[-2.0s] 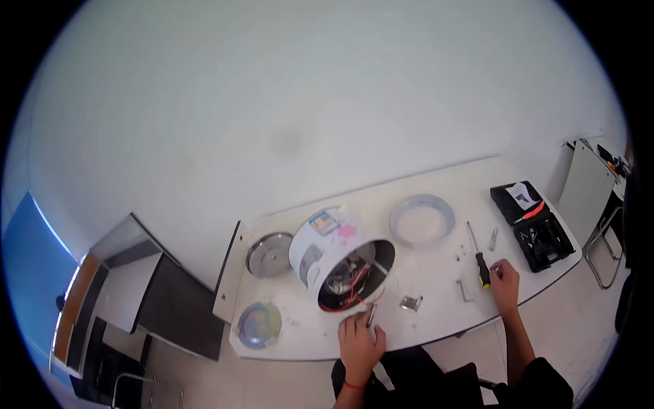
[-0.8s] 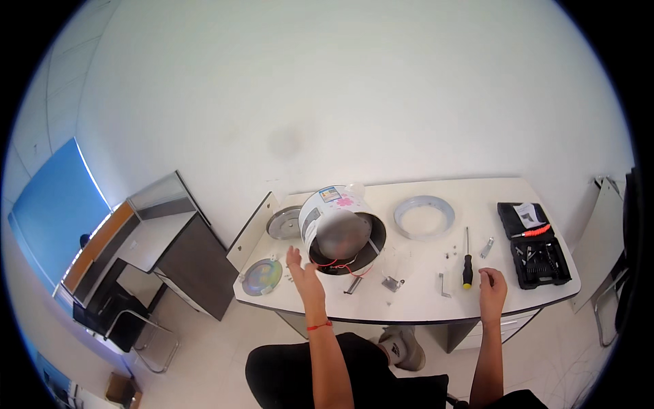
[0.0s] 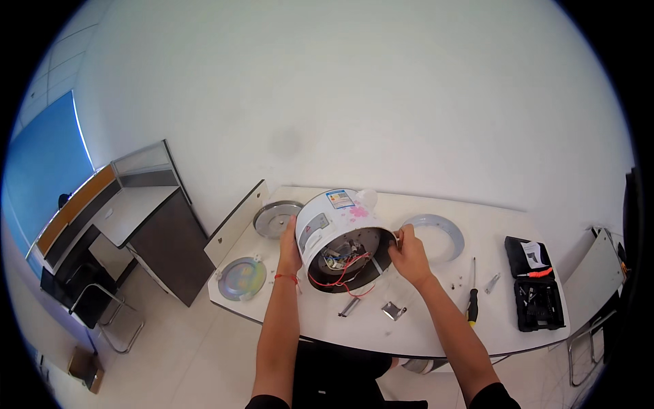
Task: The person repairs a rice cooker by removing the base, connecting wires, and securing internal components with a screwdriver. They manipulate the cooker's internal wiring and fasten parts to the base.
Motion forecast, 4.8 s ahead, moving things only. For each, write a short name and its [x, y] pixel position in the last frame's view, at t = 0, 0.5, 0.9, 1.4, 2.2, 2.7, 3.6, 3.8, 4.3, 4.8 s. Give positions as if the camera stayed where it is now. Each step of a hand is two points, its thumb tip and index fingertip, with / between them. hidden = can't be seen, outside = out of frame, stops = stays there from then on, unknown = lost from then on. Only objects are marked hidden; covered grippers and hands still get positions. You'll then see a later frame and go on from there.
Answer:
white rice cooker body with pink flowers: [344, 242] [348, 231] [358, 228] [358, 230] [359, 229] [368, 227] [367, 226] stops
right hand: [391, 243]/[401, 237] [387, 194]/[404, 196] [397, 186]/[416, 188] [394, 187]/[416, 189] [396, 187]/[418, 189] [409, 186]/[427, 187] [408, 187]/[424, 186] [407, 188]/[423, 186] [404, 190]/[420, 189] [402, 189]/[419, 189]

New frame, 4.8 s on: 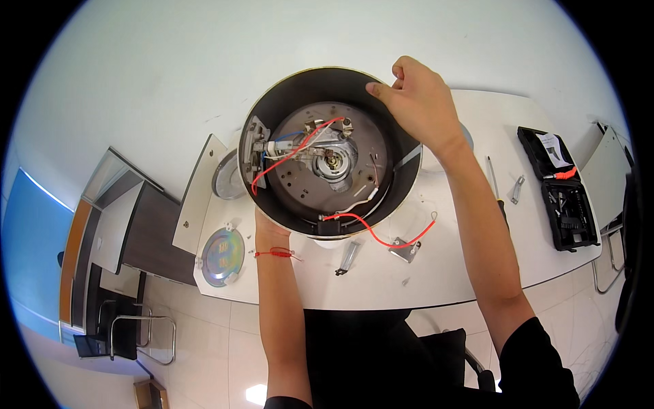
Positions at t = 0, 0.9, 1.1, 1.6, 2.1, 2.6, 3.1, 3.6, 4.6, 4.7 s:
white rice cooker body with pink flowers: [330, 155] [323, 160] [320, 162] [319, 167] [321, 165] [319, 167] [316, 174] [303, 174] [292, 174] [293, 174]
right hand: [372, 88]/[396, 83] [356, 89]/[386, 88] [351, 87]/[385, 88] [347, 86]/[385, 91] [350, 86]/[388, 90] [346, 87]/[387, 95] [345, 94]/[390, 101] [341, 116]/[368, 121] [341, 103]/[367, 111] [339, 105]/[365, 112]

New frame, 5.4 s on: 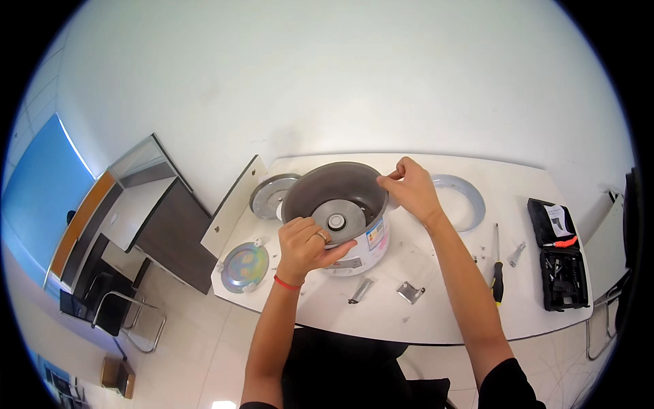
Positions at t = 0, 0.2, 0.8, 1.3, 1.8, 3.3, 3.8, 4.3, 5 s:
white rice cooker body with pink flowers: [336, 217] [337, 219] [341, 217] [341, 217] [340, 217] [324, 201] [334, 207] [345, 209] [349, 213]
left hand: [349, 240]/[321, 247] [350, 237]/[322, 243] [346, 238]/[324, 240] [346, 236]/[331, 235] [351, 232]/[325, 240] [271, 208]/[289, 197] [297, 218]/[306, 208] [296, 219]/[306, 224] [305, 218]/[306, 232]
right hand: [381, 179]/[400, 181] [382, 179]/[399, 181] [383, 180]/[401, 182] [382, 179]/[399, 183] [378, 177]/[396, 184] [380, 173]/[372, 182] [380, 171]/[366, 194] [385, 170]/[375, 192] [384, 168]/[375, 197]

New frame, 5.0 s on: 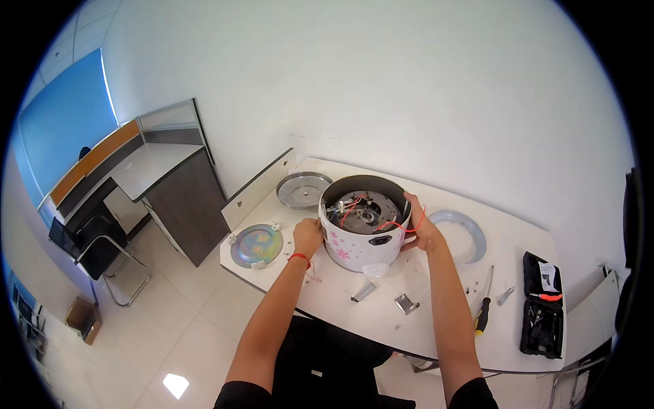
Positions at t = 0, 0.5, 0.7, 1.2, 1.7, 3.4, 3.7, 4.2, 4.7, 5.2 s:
white rice cooker body with pink flowers: [365, 223] [366, 223] [366, 223] [367, 223] [367, 224] [372, 239] [372, 239] [377, 239] [374, 240] [372, 243]
right hand: [407, 191]/[391, 215] [409, 191]/[395, 210] [409, 190]/[395, 209] [410, 190]/[396, 205] [409, 191]/[394, 209] [451, 193]/[451, 206] [482, 190]/[480, 204] [418, 199]/[418, 210] [419, 220]/[412, 217] [415, 226]/[411, 221]

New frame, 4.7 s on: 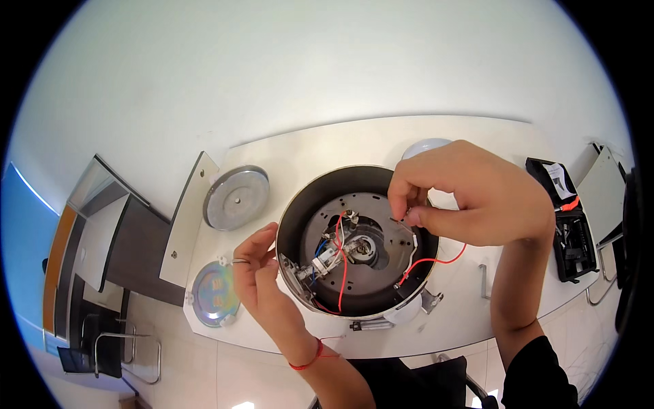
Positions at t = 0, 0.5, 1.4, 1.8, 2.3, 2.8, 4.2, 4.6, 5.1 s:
narrow bent metal bracket: [483, 281] [483, 281] [483, 281] [483, 281] [483, 281] [483, 281] [483, 281] [489, 276] [467, 332]
left hand: [270, 263]/[268, 232] [264, 261]/[262, 237] [276, 259]/[271, 233] [273, 258]/[270, 232] [286, 268]/[277, 234] [320, 281]/[312, 250] [287, 289]/[276, 273] [295, 315]/[289, 300] [340, 322]/[340, 302]
right hand: [422, 213]/[411, 215] [418, 221]/[408, 217] [415, 232]/[409, 235] [417, 229]/[410, 232] [411, 222]/[413, 223] [402, 263]/[415, 260] [479, 243]/[482, 238] [486, 258]/[491, 256] [458, 269]/[456, 263]

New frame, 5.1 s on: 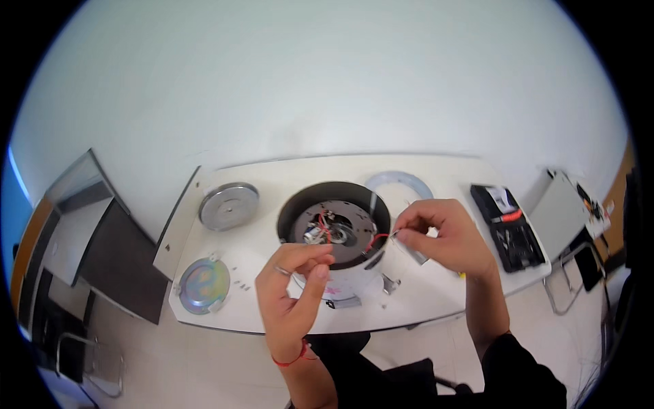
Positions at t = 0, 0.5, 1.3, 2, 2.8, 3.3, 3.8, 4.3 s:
narrow bent metal bracket: [411, 248] [325, 261] [323, 275] [307, 266] [301, 261] [301, 250] [328, 234] [361, 214]
screwdriver with black and yellow handle: [454, 233] [454, 233] [454, 233] [454, 233] [454, 233] [459, 247] [457, 248] [465, 242]
left hand: [324, 266]/[326, 246] [309, 255]/[304, 240] [308, 268]/[303, 251] [303, 272]/[299, 262] [296, 259]/[292, 250] [300, 251]/[289, 237] [313, 233]/[308, 221] [340, 217]/[352, 214]
right hand: [403, 236]/[402, 235] [318, 246]/[316, 236] [315, 259]/[314, 250] [350, 247]/[343, 232] [460, 257]/[479, 239] [458, 273]/[472, 252] [457, 273]/[469, 254] [468, 264]/[474, 256]

